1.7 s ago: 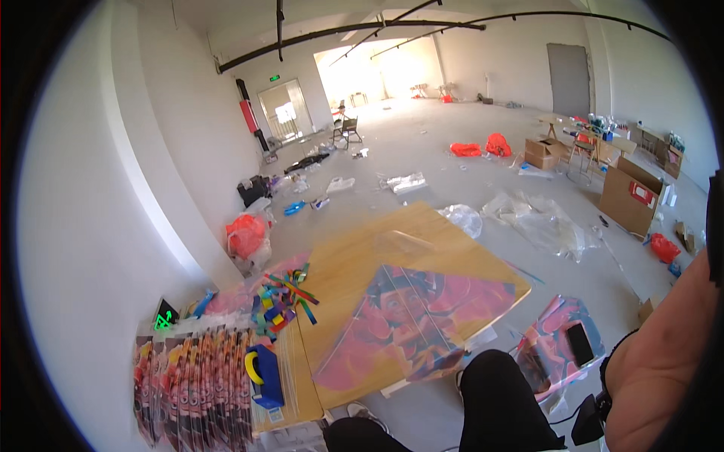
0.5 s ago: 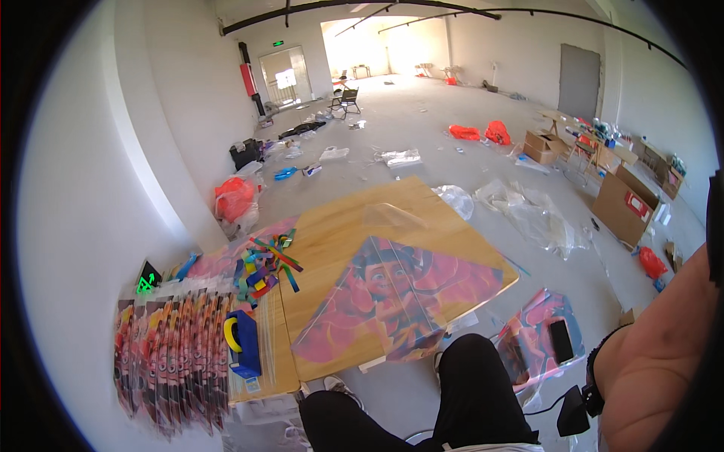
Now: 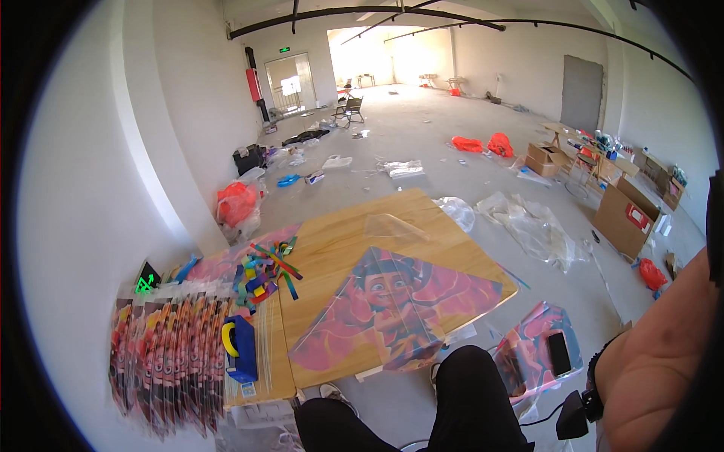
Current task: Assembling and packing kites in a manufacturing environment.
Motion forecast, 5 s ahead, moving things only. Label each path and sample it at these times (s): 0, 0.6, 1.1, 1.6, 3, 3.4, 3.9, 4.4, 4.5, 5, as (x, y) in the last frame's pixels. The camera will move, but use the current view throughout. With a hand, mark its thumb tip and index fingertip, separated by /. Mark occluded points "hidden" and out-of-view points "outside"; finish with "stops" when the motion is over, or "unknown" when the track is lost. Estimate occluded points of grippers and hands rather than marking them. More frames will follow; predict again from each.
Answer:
left hand: (148, 405)/(98, 367) (145, 430)/(80, 393) unknown
right hand: (576, 416)/(587, 360) (577, 423)/(583, 376) (586, 438)/(593, 399) outside/(597, 418) unknown

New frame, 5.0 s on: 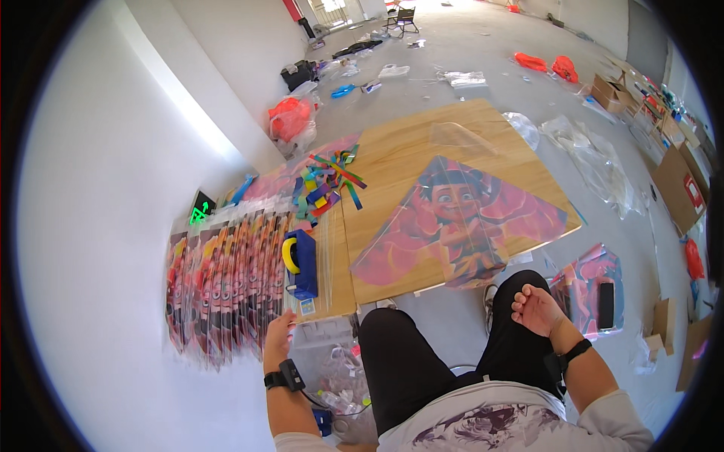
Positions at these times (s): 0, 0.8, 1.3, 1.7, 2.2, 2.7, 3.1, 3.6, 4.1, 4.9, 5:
piece of clear tape: hidden (272, 317) (424, 322) (457, 332) (450, 323) (451, 341) (447, 333) (436, 287) (431, 276) (414, 219) (412, 213)
left hand: (287, 308)/(295, 317) (278, 319)/(274, 318) (421, 372)/(414, 324) (454, 377)/(457, 331) (445, 349)/(443, 318) (436, 339)/(452, 338) (428, 325)/(423, 324) (416, 275)/(411, 270) (414, 269)/(418, 271) (401, 210)/(400, 211) (401, 202)/(400, 203)
right hand: (531, 287)/(532, 295) (531, 288)/(529, 294) (452, 336)/(439, 318) (463, 343)/(462, 336) (490, 346)/(495, 350) (483, 352)/(488, 353) (475, 338)/(478, 339) (453, 300)/(462, 302) (447, 281)/(451, 282) (424, 228)/(433, 233) (422, 220)/(431, 226)

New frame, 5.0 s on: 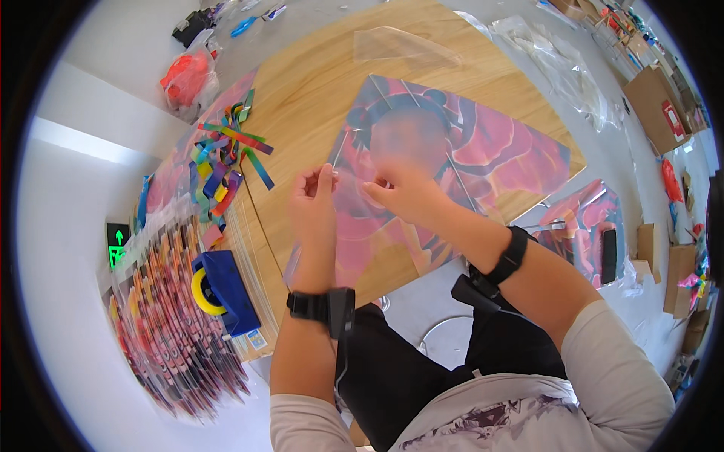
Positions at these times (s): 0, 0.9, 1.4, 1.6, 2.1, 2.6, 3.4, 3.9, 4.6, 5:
pink cartoon kite sail: (424, 164) (424, 164) (424, 164) (424, 164) (424, 164) (424, 164) (424, 164) (424, 164) (417, 165) (410, 173)
left hand: (328, 168)/(328, 168) (328, 163)/(324, 167) (328, 165)/(325, 169) (328, 165)/(325, 169) (330, 166)/(325, 168) (316, 164)/(306, 164) (352, 190)/(343, 163) (365, 196)/(353, 171) (300, 258)/(286, 256) (289, 263)/(282, 263)
right hand: (368, 190)/(382, 192) (361, 172)/(373, 175) (363, 178)/(376, 173) (363, 180)/(375, 173) (364, 179)/(374, 172) (370, 187)/(391, 176) (386, 198)/(388, 180) (493, 283)/(497, 280) (511, 273)/(518, 277) (516, 270)/(519, 272)

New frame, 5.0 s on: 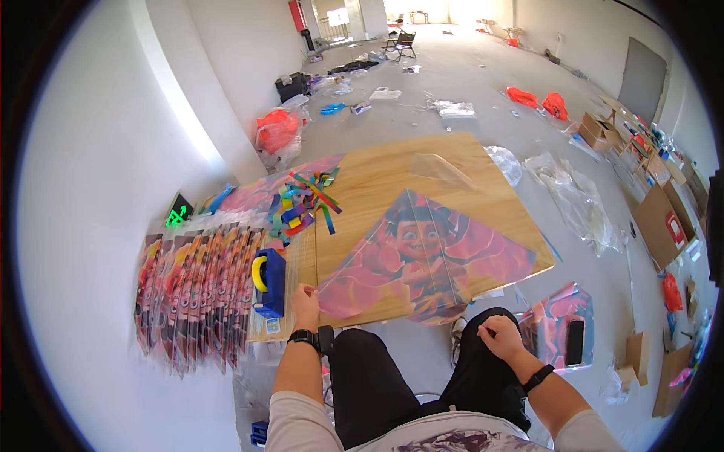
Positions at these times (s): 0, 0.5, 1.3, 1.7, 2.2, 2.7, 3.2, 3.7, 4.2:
thin white kite rod: hidden hidden (260, 299) (256, 309) (450, 342) (456, 347) (481, 328) stops
left hand: (316, 292)/(312, 291) (285, 317)/(282, 318) (264, 333)/(260, 334) (263, 340)/(262, 342) (388, 393)/(386, 390) (394, 389)/(392, 388) (327, 361)/(330, 357) (323, 350)/(328, 346) (306, 351)/(309, 347)
right hand: (481, 330)/(484, 333) (491, 327)/(494, 332) (488, 324)/(491, 329) (486, 325)/(490, 329) (452, 363)/(445, 356) (454, 351)/(455, 349) (492, 318)/(488, 322) stops

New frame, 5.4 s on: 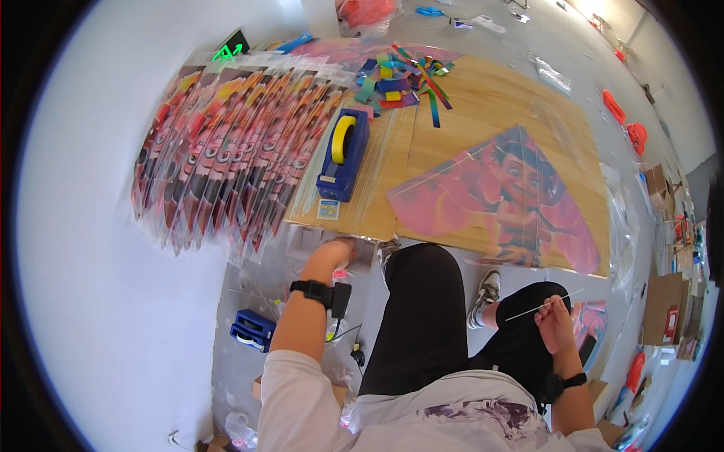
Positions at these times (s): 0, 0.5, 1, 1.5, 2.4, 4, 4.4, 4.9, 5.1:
thin white kite rod: (546, 304) (548, 294) (633, 352) (633, 374) (633, 361) (577, 229) (554, 209) (564, 211) (573, 218)
left hand: (353, 259)/(347, 257) (343, 261)/(348, 260) (509, 332)/(516, 328) (520, 347)/(526, 343) (516, 367)/(516, 369) (559, 209)/(555, 211) (540, 189)/(536, 191) (545, 215)/(553, 195) (547, 218)/(555, 199)
right hand: (559, 299)/(554, 302) (549, 294)/(543, 296) (643, 344)/(639, 344) (630, 372)/(627, 371) (629, 353)/(626, 355) (572, 228)/(561, 234) (557, 226)/(550, 228) (556, 227)/(551, 227) (562, 233)/(565, 225)

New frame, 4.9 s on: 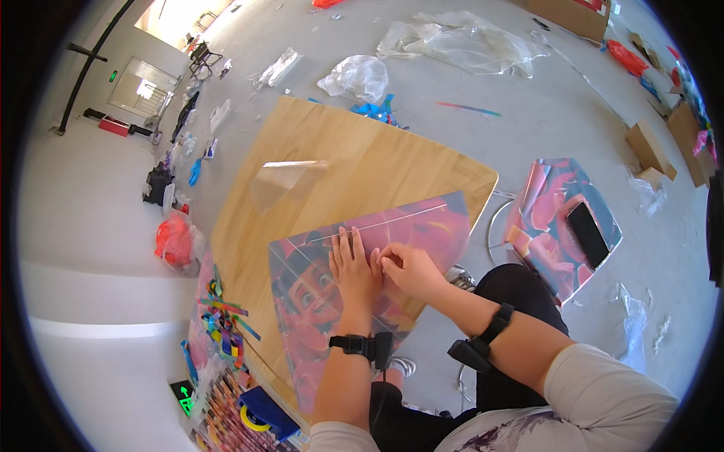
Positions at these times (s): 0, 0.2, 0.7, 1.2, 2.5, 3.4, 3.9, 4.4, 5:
thin white kite rod: (376, 225) (385, 222) (388, 218) (384, 219) (388, 216) (388, 216) (374, 215) stops
left hand: (375, 251)/(354, 229) (379, 250)/(360, 227) (378, 249)/(355, 228) (373, 248)/(350, 228) (376, 247)/(351, 228) (376, 248)/(354, 227) (330, 293)/(307, 280) (293, 423)/(285, 422) (264, 410)/(285, 402)
right hand: (387, 260)/(386, 262) (398, 253)/(391, 237) (401, 254)/(396, 226) unknown

